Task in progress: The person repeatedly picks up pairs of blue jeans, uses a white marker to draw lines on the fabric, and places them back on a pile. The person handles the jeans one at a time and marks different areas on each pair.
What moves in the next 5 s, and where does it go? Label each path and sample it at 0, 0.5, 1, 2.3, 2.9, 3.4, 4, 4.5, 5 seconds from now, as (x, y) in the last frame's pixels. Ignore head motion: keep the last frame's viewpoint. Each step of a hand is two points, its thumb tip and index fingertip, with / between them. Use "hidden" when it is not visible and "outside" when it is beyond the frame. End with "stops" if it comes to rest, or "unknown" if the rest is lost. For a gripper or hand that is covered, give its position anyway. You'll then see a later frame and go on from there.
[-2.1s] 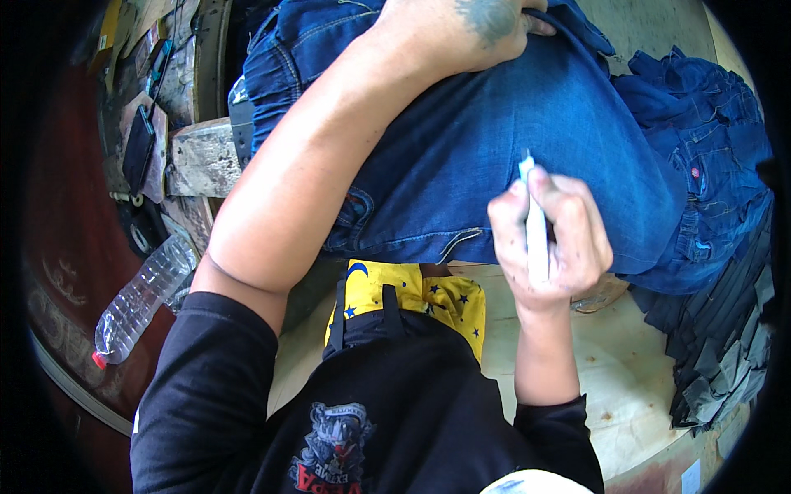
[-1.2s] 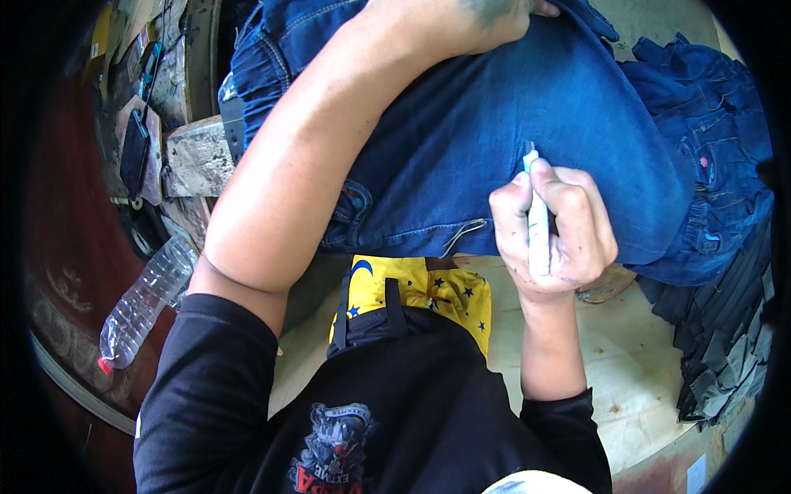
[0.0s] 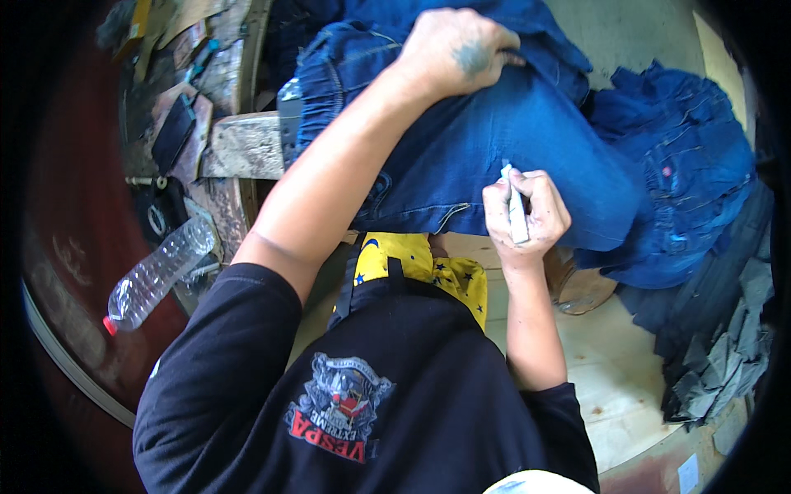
blue jeans: (467, 148) (474, 128) (475, 138) (492, 176) (485, 165) (496, 150) (524, 169) (434, 144) (467, 173)
white marker: (515, 207) (517, 195) (525, 206) (560, 212) (566, 223) hidden hidden hidden (528, 240)
left hand: (504, 55)/(506, 47) (463, 177)/(464, 163) (469, 196)/(474, 179) (481, 198)/(479, 212) (496, 224)/(485, 230) (367, 38)/(355, 50) (409, 82)/(402, 96) (230, 123)/(214, 114) (594, 157)/(557, 116)
right hand: (508, 176)/(513, 177) (500, 176)/(497, 165) (519, 186)/(519, 184) (527, 211)/(537, 228) (531, 220)/(540, 234) (646, 176)/(644, 173) (665, 213)/(668, 200) (523, 81)/(533, 76) (518, 220)/(532, 226)

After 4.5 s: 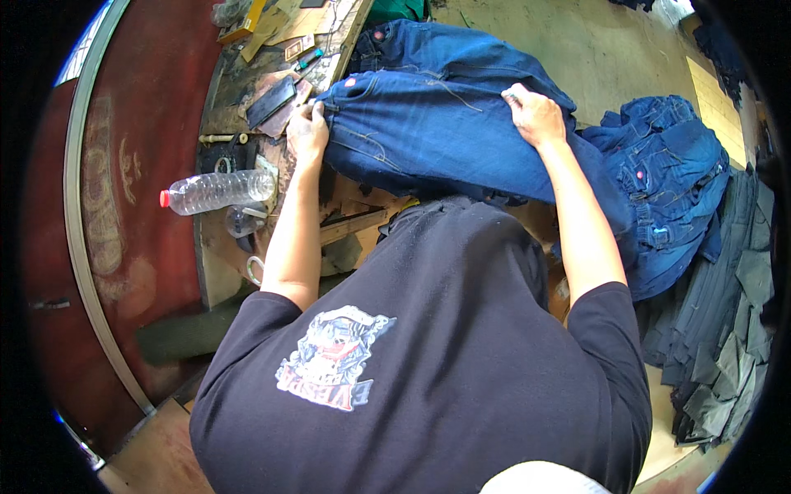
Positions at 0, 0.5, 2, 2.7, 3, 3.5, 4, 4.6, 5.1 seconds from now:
blue jeans: (451, 136) (473, 159) (482, 155) (484, 148) stops
white marker: hidden (512, 187) (541, 158) (532, 171) (542, 147) (544, 150) (545, 153) stops
left hand: (320, 102)/(309, 96) (556, 139)/(534, 122) (544, 120)/(539, 114) (545, 120)/(537, 116) stops
right hand: (506, 96)/(513, 95) (504, 175)/(513, 175) (537, 143)/(539, 138) (530, 158)/(533, 151) (538, 134)/(540, 129) (540, 135)/(543, 131) (540, 138)/(544, 135) (539, 144)/(542, 142) (542, 142)/(544, 142)

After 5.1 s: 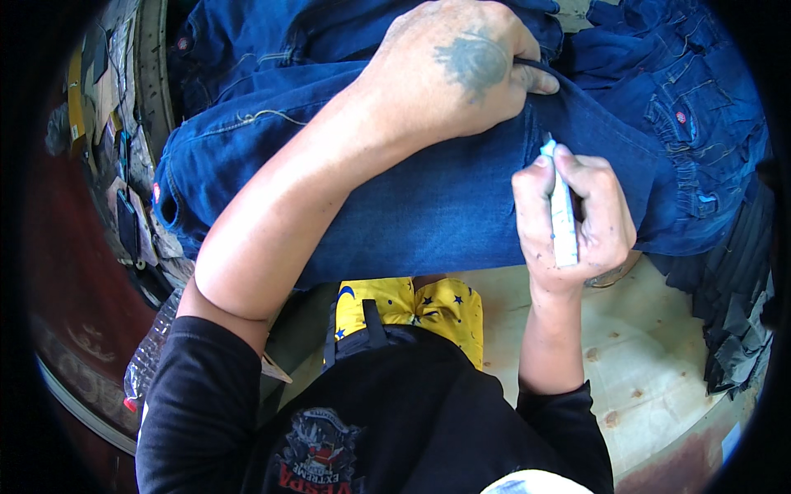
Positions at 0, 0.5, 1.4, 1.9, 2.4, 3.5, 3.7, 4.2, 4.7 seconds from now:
blue jeans: (420, 188) (419, 183) (346, 204) (370, 203) (381, 198) (377, 204) (375, 199) (378, 198) (382, 202)
white marker: (561, 207) (623, 199) (594, 211) (598, 160) (609, 196) (608, 213) (605, 214) (608, 221) (613, 222)
left hand: (543, 84)/(512, 76) (549, 84)/(532, 67) (519, 204)/(512, 177) (509, 184)/(510, 211) (502, 191)/(507, 208) (496, 207)/(502, 216) (490, 209)/(496, 218) (513, 203)/(510, 203) (523, 207)/(529, 219)
right hand: (552, 158)/(561, 168) (634, 163)/(614, 127) (563, 189)/(570, 185) (553, 154)/(561, 195) (566, 188)/(571, 217) (567, 207)/(569, 234) (566, 209)/(567, 236) stops

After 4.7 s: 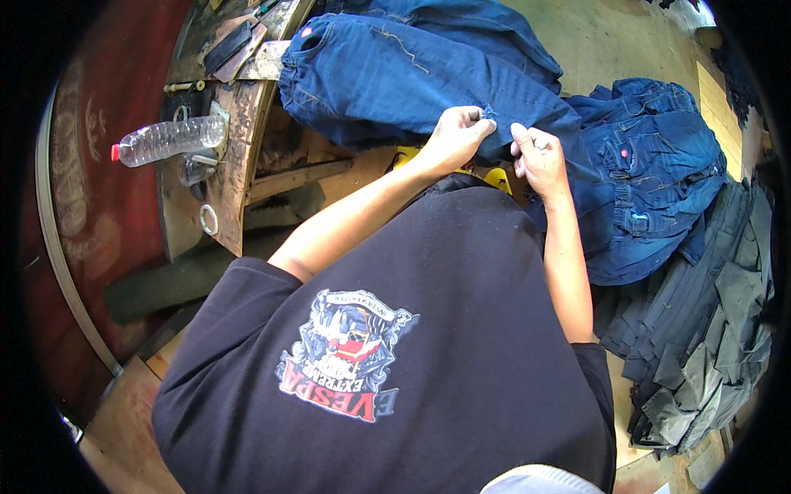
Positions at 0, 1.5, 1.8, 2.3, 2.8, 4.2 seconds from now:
blue jeans: (423, 86) (433, 93) (440, 94) (448, 91) (428, 87) (430, 84)
white marker: (540, 143) hidden hidden (636, 131) (494, 118) (513, 104)
left hand: (489, 117)/(491, 129) (421, 38)/(415, 39) (337, 61)/(336, 39) (385, 73)/(377, 49) (357, 39)/(361, 59) (376, 82)/(389, 65)
right hand: (514, 125)/(514, 154) (569, 122)/(556, 140) (581, 154)/(584, 149) (640, 111)/(632, 114) (482, 91)/(506, 76) (504, 81)/(518, 63)

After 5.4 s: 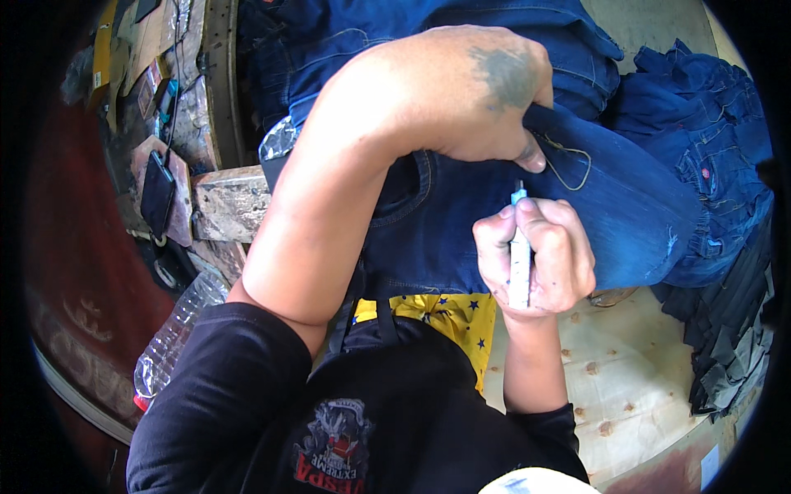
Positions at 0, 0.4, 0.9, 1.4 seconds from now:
blue jeans: (476, 198) (484, 196) (487, 196) (493, 191)
left hand: (525, 157)/(516, 112) (543, 168)/(522, 130) (544, 163)/(516, 132) (544, 163)/(523, 138)

